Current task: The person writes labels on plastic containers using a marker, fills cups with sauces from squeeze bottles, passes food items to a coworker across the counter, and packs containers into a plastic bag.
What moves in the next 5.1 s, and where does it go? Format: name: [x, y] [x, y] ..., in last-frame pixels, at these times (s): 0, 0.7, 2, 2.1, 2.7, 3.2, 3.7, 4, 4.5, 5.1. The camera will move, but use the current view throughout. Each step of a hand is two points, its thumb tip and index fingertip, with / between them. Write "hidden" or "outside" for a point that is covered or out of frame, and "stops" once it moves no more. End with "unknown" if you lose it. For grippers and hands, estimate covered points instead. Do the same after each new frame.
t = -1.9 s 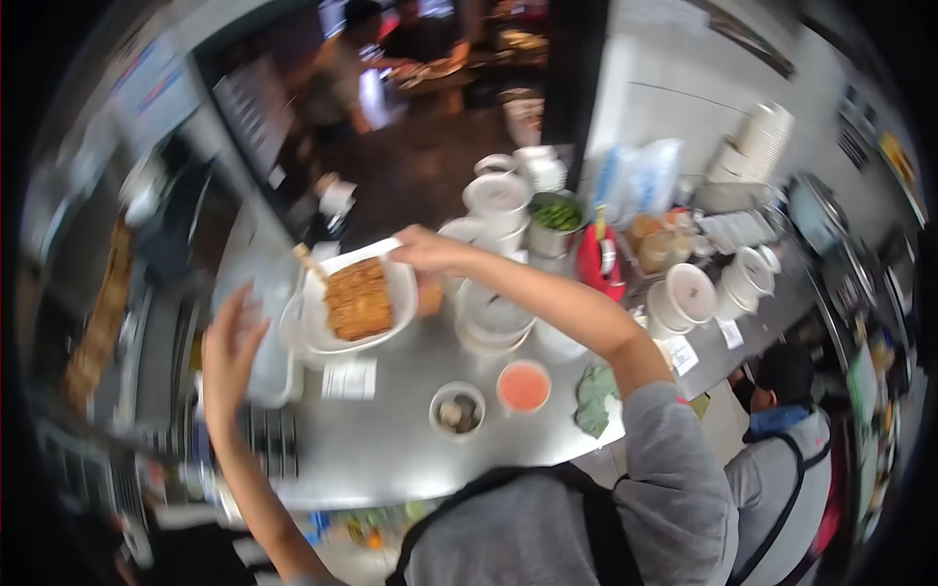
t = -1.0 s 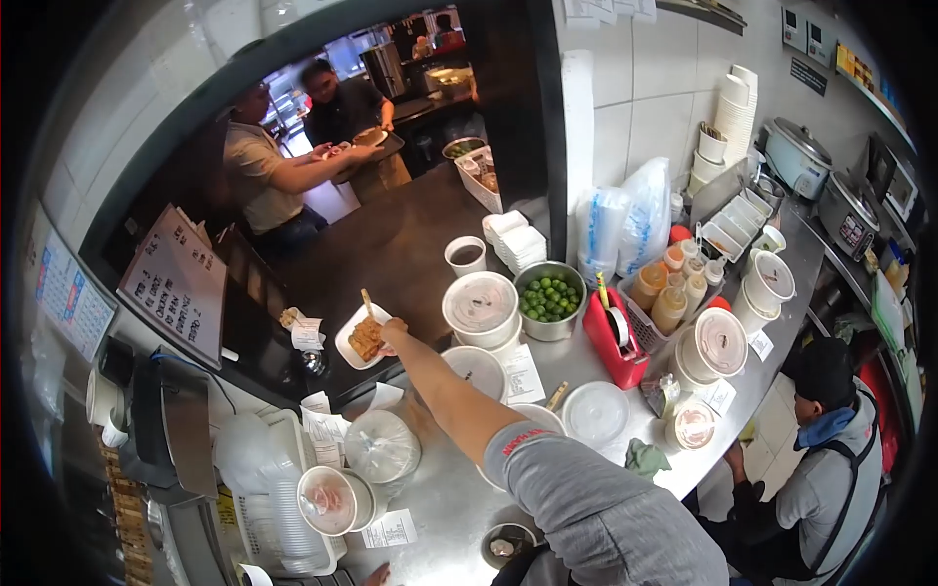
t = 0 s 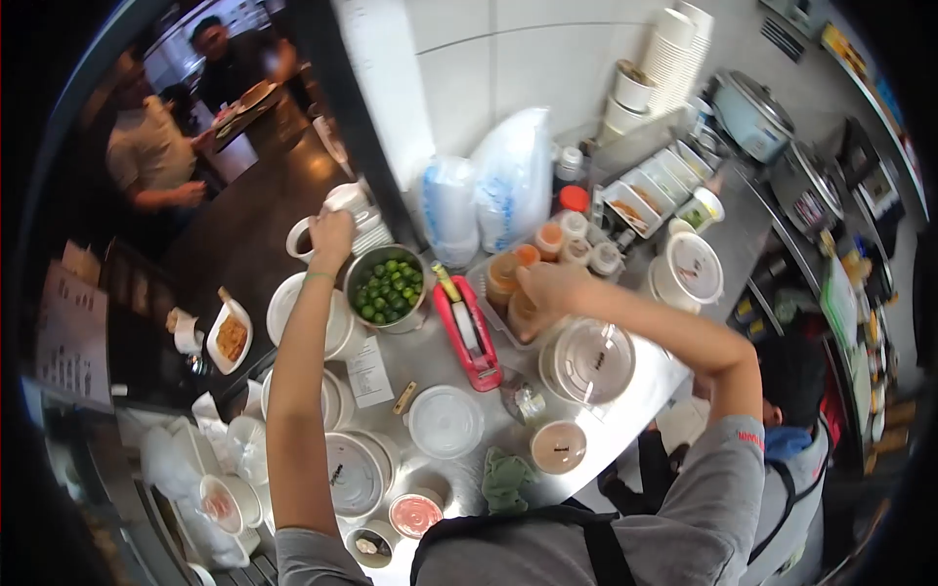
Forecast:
small square white sauce dish: [346, 199] [303, 283] [248, 282] [258, 285] [234, 251] stops
squeeze bottle of brown sauce: [526, 311] [338, 236] [377, 245] [420, 246] [530, 305] stops
white mug of dark liquid: [303, 240] [303, 240] [303, 240] [303, 240] [303, 240] [311, 242] [298, 237] [520, 357] [735, 371] [714, 263]
left hand: [356, 228]/[348, 225] [301, 305]/[254, 272] [249, 294]/[217, 285] [260, 296]/[232, 286] [275, 256]/[275, 257] [296, 244]/[296, 249] [265, 227]/[264, 238] [475, 330]/[473, 338] [726, 360]/[711, 355] [602, 510]/[594, 502]
right hand: [529, 326]/[535, 284] [354, 263]/[318, 215] [345, 300]/[332, 215] [385, 302]/[378, 208] [526, 330]/[508, 276] [540, 334]/[521, 288] [552, 349]/[553, 296] [637, 418]/[608, 400] [753, 370]/[747, 375] [720, 267]/[715, 271]

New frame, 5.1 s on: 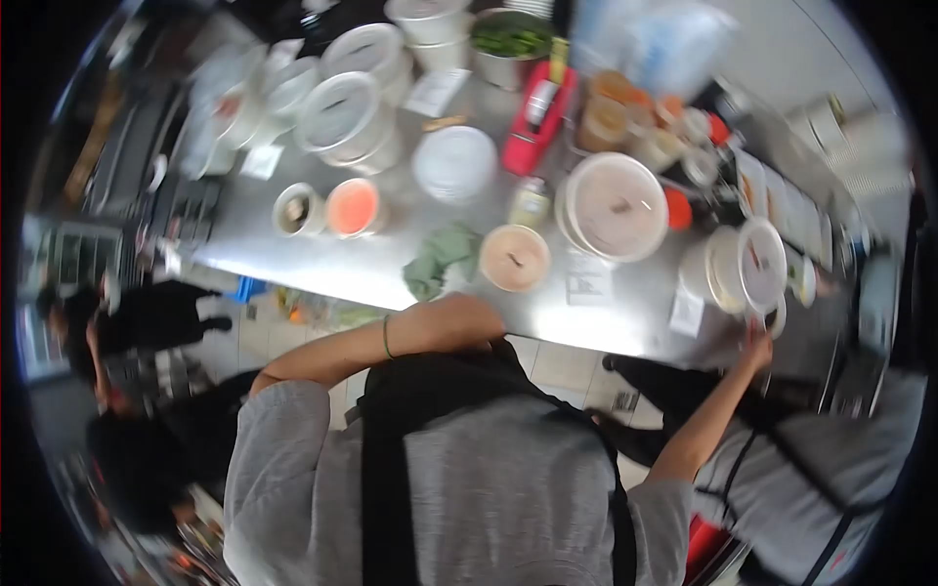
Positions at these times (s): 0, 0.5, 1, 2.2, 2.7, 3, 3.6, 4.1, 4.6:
white paper order slip: hidden hidden [111, 203] [114, 164] [172, 37] outside [366, 10] stops
left hand: [486, 338]/[489, 324] [388, 245]/[392, 228] [254, 181]/[260, 180] [125, 202]/[131, 195] [195, 170]/[181, 161] [246, 203]/[231, 190] [196, 181]/[186, 173] [180, 140]/[175, 140] [136, 163]/[133, 150]
right hand: [769, 325]/[763, 324] [710, 277]/[709, 260] [233, 211]/[231, 206] [95, 137]/[117, 142] [182, 33]/[179, 11] outside outside [161, 129]/[166, 126] [159, 123]/[161, 122]

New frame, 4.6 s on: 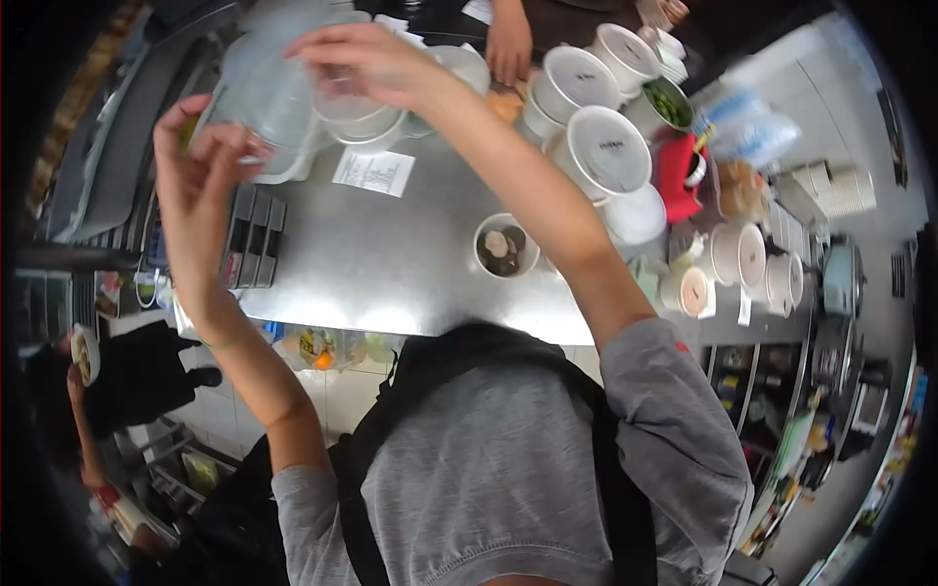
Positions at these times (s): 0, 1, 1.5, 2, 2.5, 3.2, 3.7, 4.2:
small clear plastic lid: [268, 100] [495, 243] [504, 245] [504, 245] [504, 245] [470, 247] [460, 248] [460, 248]
white paper cup of dark food: [503, 246] [493, 246] [502, 247] [502, 247] [502, 247] [468, 249] [459, 250] [459, 250]
strip of clear tape: hidden hidden [702, 195] [688, 255] [566, 259] hidden hidden hidden
strip of clear tape: hidden hidden hidden hidden hidden hidden [698, 193] [706, 255]
left hand: [240, 128]/[225, 93] [475, 210]/[469, 207] [692, 224]/[689, 219] [682, 203]/[679, 202] [536, 181]/[532, 175] [444, 228]/[452, 213] [655, 248]/[658, 232] [702, 197]/[694, 204]
right hand: [311, 54]/[294, 57] [517, 215]/[511, 210] [705, 194]/[711, 193] [705, 288]/[714, 289] [594, 293]/[584, 294] [509, 280]/[503, 274] [702, 194]/[712, 190] [720, 299]/[727, 299]

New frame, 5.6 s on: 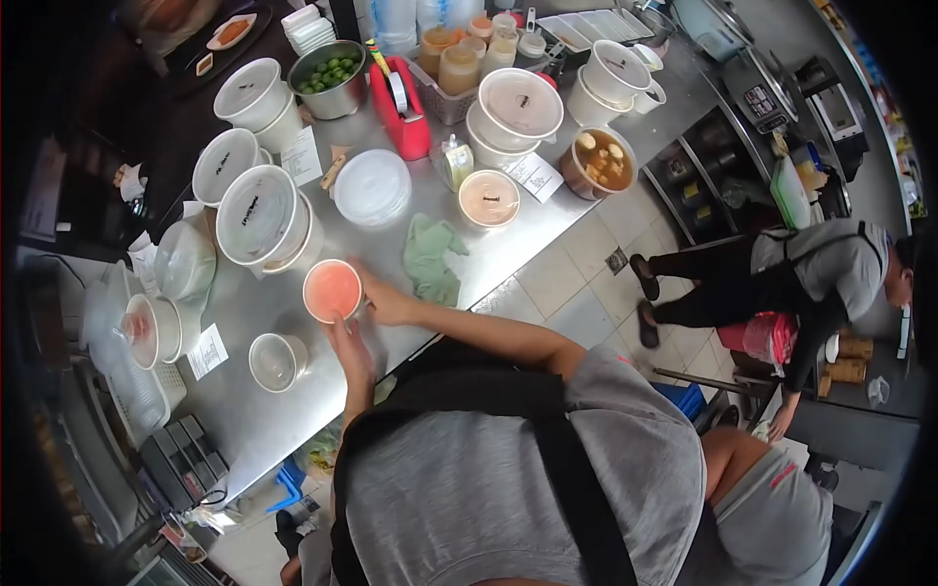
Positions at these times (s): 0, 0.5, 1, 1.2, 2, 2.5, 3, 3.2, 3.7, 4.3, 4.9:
small clear plastic lid: [273, 362] [273, 362] [273, 362] [273, 362] [273, 362] [273, 362] [289, 364] [296, 345] [315, 311] stops
white paper cup of dark food: [277, 362] [277, 362] [277, 362] [277, 362] [277, 362] [277, 362] [291, 364] [297, 345] [317, 313] stops
paper cup of orange-pink sauce: [333, 290] [322, 299] [322, 299] [322, 299] [336, 296] [199, 416] [203, 406] stops
yellow marker: [378, 59] [378, 59] [378, 59] [378, 59] [378, 59] [378, 59] [378, 59] [378, 59] [374, 39] [449, 253] [324, 277]
strip of clear tape: hidden [411, 109] [441, 182] [426, 196] hidden hidden hidden hidden hidden hidden hidden
left hand: [333, 311]/[329, 297] [373, 155]/[387, 157] [417, 129]/[412, 133] [386, 147]/[378, 140] [295, 303]/[297, 292] [185, 434]/[182, 414] [240, 382]/[223, 382] [287, 340]/[280, 326] [321, 323]/[278, 324] [404, 334]/[422, 347] [307, 325]/[300, 334]
right hand: [369, 286]/[353, 255] [411, 105]/[422, 92] [473, 214]/[475, 213] [469, 247]/[463, 245] [354, 280]/[345, 277] [241, 340]/[233, 326] [272, 338]/[267, 337] [281, 299]/[281, 298] [366, 49]/[362, 36] [401, 272]/[416, 307] [292, 276]/[294, 296]

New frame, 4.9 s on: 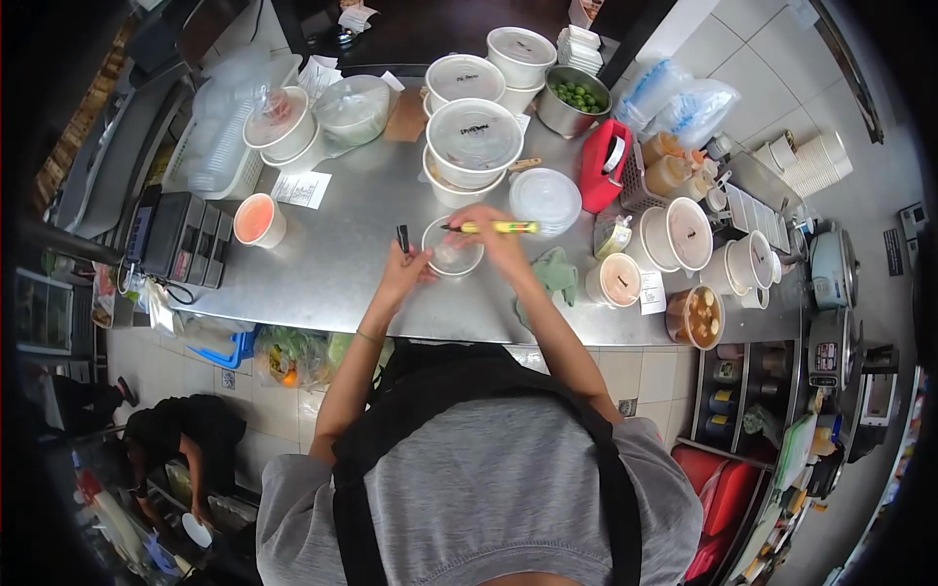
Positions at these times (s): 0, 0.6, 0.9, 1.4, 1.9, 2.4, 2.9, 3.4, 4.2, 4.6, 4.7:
yellow marker: [495, 227] [463, 212] [467, 213] [465, 211] [470, 206] [469, 208] [495, 203] [549, 225] [618, 120] stops
black marker cap: [403, 237] [402, 248] [402, 247] [402, 248] [403, 247] [403, 247] [428, 253] [519, 258] hidden hidden hidden
left hand: [429, 248]/[413, 249] [431, 257]/[414, 255] [432, 256]/[415, 255] [429, 258]/[413, 255] [431, 257]/[414, 254] [431, 257]/[414, 255] [431, 260]/[416, 256] [537, 266]/[523, 253] [410, 368]/[401, 360] [448, 402]/[442, 398] [459, 391]/[454, 386]
right hand: [487, 203]/[467, 217] [434, 229]/[448, 232] [439, 226]/[452, 229] [439, 224]/[453, 228] [443, 222]/[455, 223] [446, 223]/[455, 222] [444, 207]/[466, 215] [605, 172]/[595, 168] [537, 329]/[528, 340] [497, 312]/[502, 294] [500, 311]/[504, 292]

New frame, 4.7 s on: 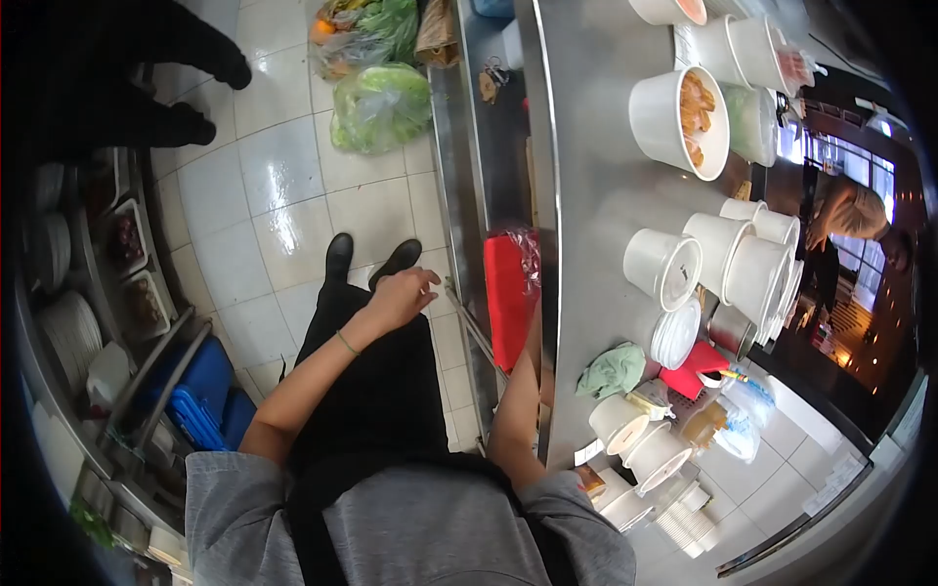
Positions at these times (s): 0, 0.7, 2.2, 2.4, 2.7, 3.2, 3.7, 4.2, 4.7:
red bag: [509, 297] hidden [569, 455] [599, 465] [580, 446] [606, 436] [777, 400] [826, 429] [719, 415]
left hand: [434, 292]/[437, 281] [520, 303]/[531, 297] [627, 451]/[683, 367] [569, 459]/[596, 397] [546, 441]/[557, 406] [649, 411]/[632, 387] [858, 375]/[858, 370] [842, 347]/[840, 332] [802, 264]/[792, 219]
right hand: [513, 286]/[529, 282] [489, 305]/[509, 295] [604, 442]/[577, 421] [642, 455]/[616, 432] [640, 413]/[607, 402] [686, 328]/[687, 318] [770, 495]/[798, 490] [758, 497]/[776, 510] [690, 464]/[681, 443]

